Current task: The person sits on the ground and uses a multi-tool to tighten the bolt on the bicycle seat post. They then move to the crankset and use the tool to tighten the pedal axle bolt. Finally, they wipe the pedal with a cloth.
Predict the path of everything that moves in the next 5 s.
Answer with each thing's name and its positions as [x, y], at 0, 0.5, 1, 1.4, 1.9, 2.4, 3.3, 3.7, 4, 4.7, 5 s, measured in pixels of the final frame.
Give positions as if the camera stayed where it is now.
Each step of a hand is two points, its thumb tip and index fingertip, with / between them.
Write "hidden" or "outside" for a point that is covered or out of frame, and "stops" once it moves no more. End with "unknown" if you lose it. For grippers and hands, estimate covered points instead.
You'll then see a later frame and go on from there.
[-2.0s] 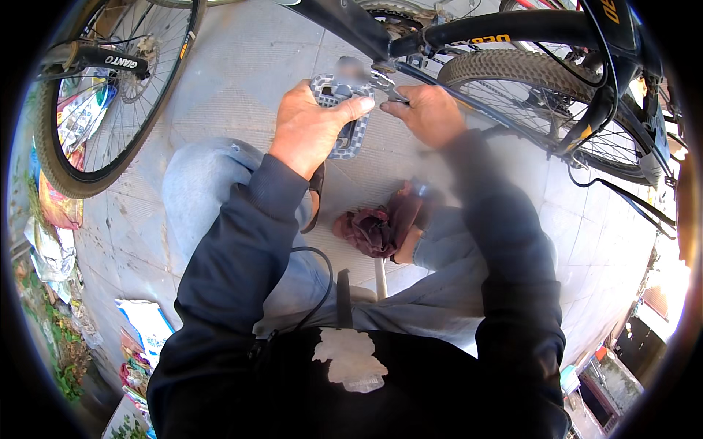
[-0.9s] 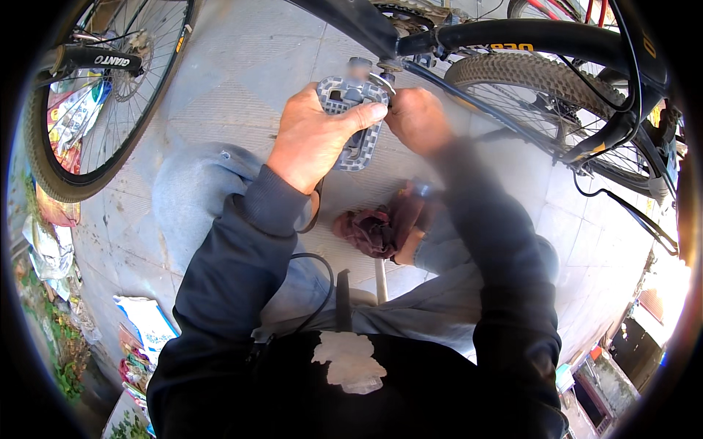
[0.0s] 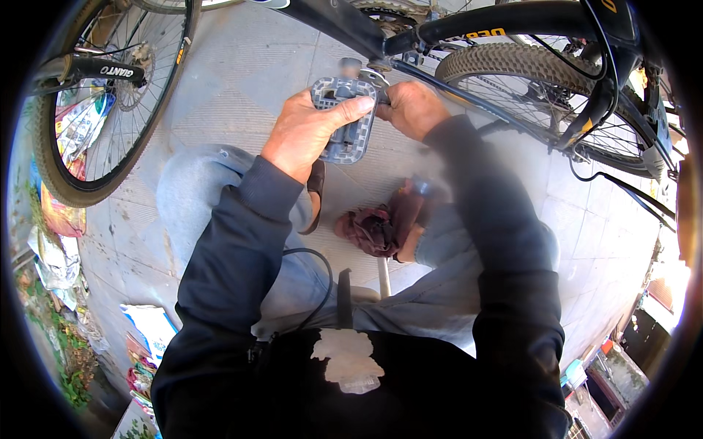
flat metal multi-hole wrench: [380, 87] [384, 88] [420, 88] [441, 92] [410, 103] [422, 90] [408, 72] [391, 82] [383, 88] [353, 94] [370, 93]
left hand: [367, 101]/[361, 97] [366, 100]/[362, 99] [352, 84]/[359, 94] [319, 77]/[342, 105] [347, 84]/[344, 92] [332, 88]/[348, 92] [334, 99]/[330, 97] stops
right hand: [375, 110]/[381, 104] [384, 106]/[395, 98] [393, 100]/[416, 103] [409, 92]/[409, 94] [399, 105]/[403, 110] [422, 79]/[413, 88] [428, 70]/[410, 65] [402, 94]/[400, 95] [386, 104]/[383, 106] [345, 103]/[348, 100] [377, 104]/[377, 99]

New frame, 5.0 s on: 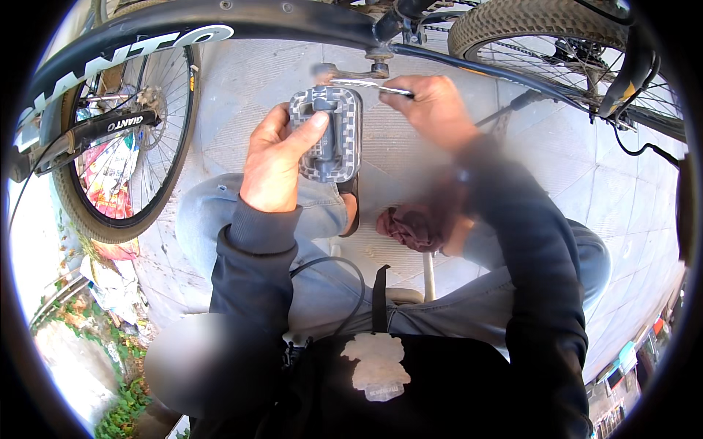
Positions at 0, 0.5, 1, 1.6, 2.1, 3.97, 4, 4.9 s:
grey checkered bicycle pedal: [326, 134] [327, 129] [334, 123] [337, 121] stops
flat metal multi-hole wrench: [376, 87] [391, 64] [364, 55] [369, 36] [368, 28] [396, 60] [394, 68] [378, 75]
left hand: [323, 114]/[319, 103] [327, 110]/[318, 101] [340, 112]/[313, 101] [344, 122]/[309, 98] [344, 120]/[310, 98] [340, 118]/[314, 98] stops
right hand: [384, 98]/[385, 90] [418, 72]/[438, 63] [380, 60]/[406, 43] [382, 40]/[395, 28] [353, 46]/[360, 51] [419, 76]/[426, 70] [418, 85]/[424, 79] [396, 88]/[395, 82]

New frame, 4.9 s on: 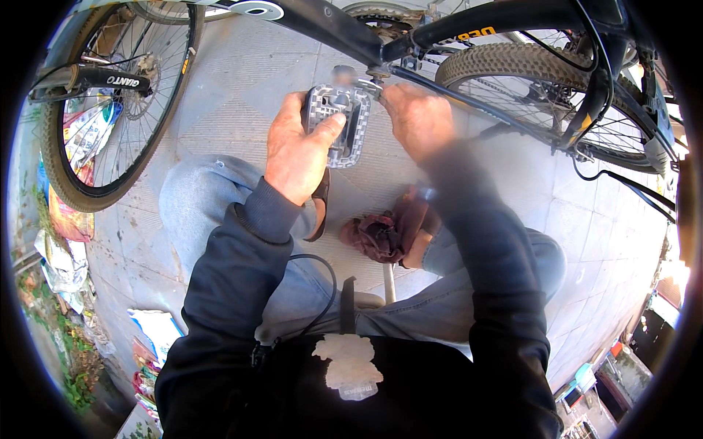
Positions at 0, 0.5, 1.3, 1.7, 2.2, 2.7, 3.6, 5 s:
grey checkered bicycle pedal: [338, 125] [339, 125] [341, 123] [340, 121] [336, 123] [339, 123] [369, 128] [454, 136]
flat metal multi-hole wrench: [376, 89] [384, 94] [371, 75] [364, 79] [370, 80] [373, 82] [413, 80] [474, 117]
metal bicycle crank arm: [358, 80] [359, 79] [349, 77] [349, 72] [347, 71] [347, 71] [373, 74] [413, 98]
left hand: [339, 115]/[325, 100] [336, 109]/[331, 102] [338, 110]/[327, 101] [342, 111]/[327, 102] [341, 102]/[345, 102] [328, 97]/[361, 100] [376, 106]/[393, 114] [487, 153]/[438, 134]
right hand: [389, 103]/[389, 98] [403, 106]/[395, 93] [388, 82]/[389, 67] [391, 85]/[391, 76] [374, 69]/[379, 69] [387, 54]/[377, 74] [477, 36]/[454, 80] [471, 128]/[472, 125]

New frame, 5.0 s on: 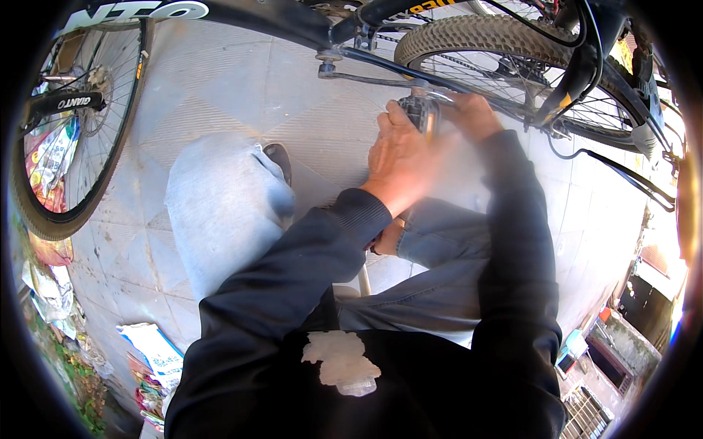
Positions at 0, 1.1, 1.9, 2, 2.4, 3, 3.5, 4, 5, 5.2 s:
flat metal multi-hole wrench: [439, 97] [435, 95] [433, 93] [432, 92] [429, 96] [431, 97] [428, 93] [428, 89] [470, 104] [462, 114]
left hand: [455, 135]/[400, 117] [451, 134]/[400, 115] [436, 126]/[404, 117] [435, 128]/[404, 116] [428, 129]/[400, 116] [431, 129]/[401, 118] [431, 127]/[400, 115] [431, 128]/[410, 115] [396, 121]/[384, 114] [378, 113]/[368, 99]
right hand: [437, 108]/[438, 105] [435, 102]/[434, 93] [420, 103]/[434, 105] [418, 102]/[427, 102] [430, 105]/[426, 104] [416, 104]/[429, 109] [419, 100]/[434, 103] [414, 98]/[428, 96] [462, 112]/[465, 143] [455, 118]/[455, 139]

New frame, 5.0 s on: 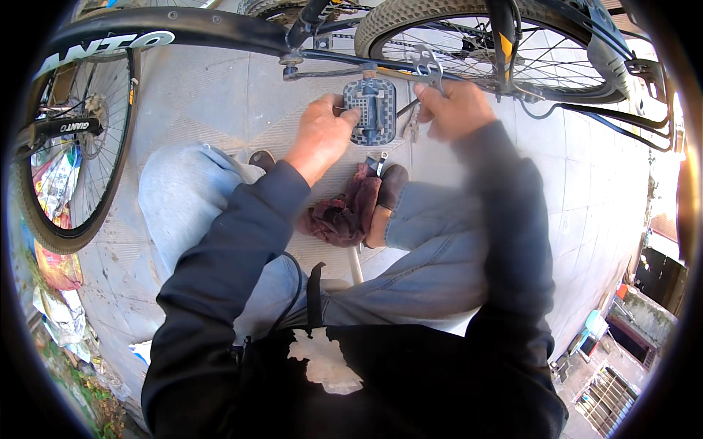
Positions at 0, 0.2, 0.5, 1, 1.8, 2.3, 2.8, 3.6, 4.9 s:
flat metal multi-hole wrench: [426, 79] [422, 91] [410, 87] [409, 77] [407, 77] [408, 77] [407, 72] [406, 75] [407, 87]
left hand: [359, 108]/[351, 105] [342, 103]/[333, 93] [344, 98]/[339, 88] [352, 74]/[357, 59] [359, 71]/[367, 64] [358, 71]/[365, 62] [368, 73]/[367, 65] [359, 80]/[360, 75] [375, 118]/[364, 121]
right hand: [418, 87]/[430, 118] [413, 95]/[421, 118] [401, 92]/[410, 118] [399, 84]/[404, 110] [390, 87]/[402, 114] [390, 86]/[402, 113] [393, 86]/[403, 111] [392, 86]/[401, 111] [419, 94]/[409, 90]

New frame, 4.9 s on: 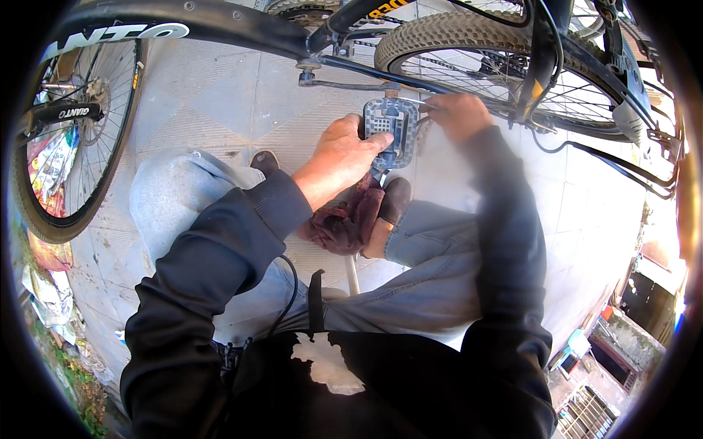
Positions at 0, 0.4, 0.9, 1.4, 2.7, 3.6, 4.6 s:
flat metal multi-hole wrench: [421, 104] [418, 101] [410, 101] [407, 98] [403, 90] [411, 91] [415, 93]
left hand: [387, 136]/[375, 136] [389, 135]/[377, 134] [388, 132]/[380, 134] [386, 132]/[378, 133] [401, 129]/[382, 116] [408, 128]/[402, 118] [407, 129]/[404, 120]
right hand: [432, 112]/[423, 107] [428, 107]/[420, 103] [410, 113]/[404, 105] [410, 106]/[404, 99] [397, 98]/[411, 93] [404, 101]/[416, 98] [403, 99]/[417, 98]

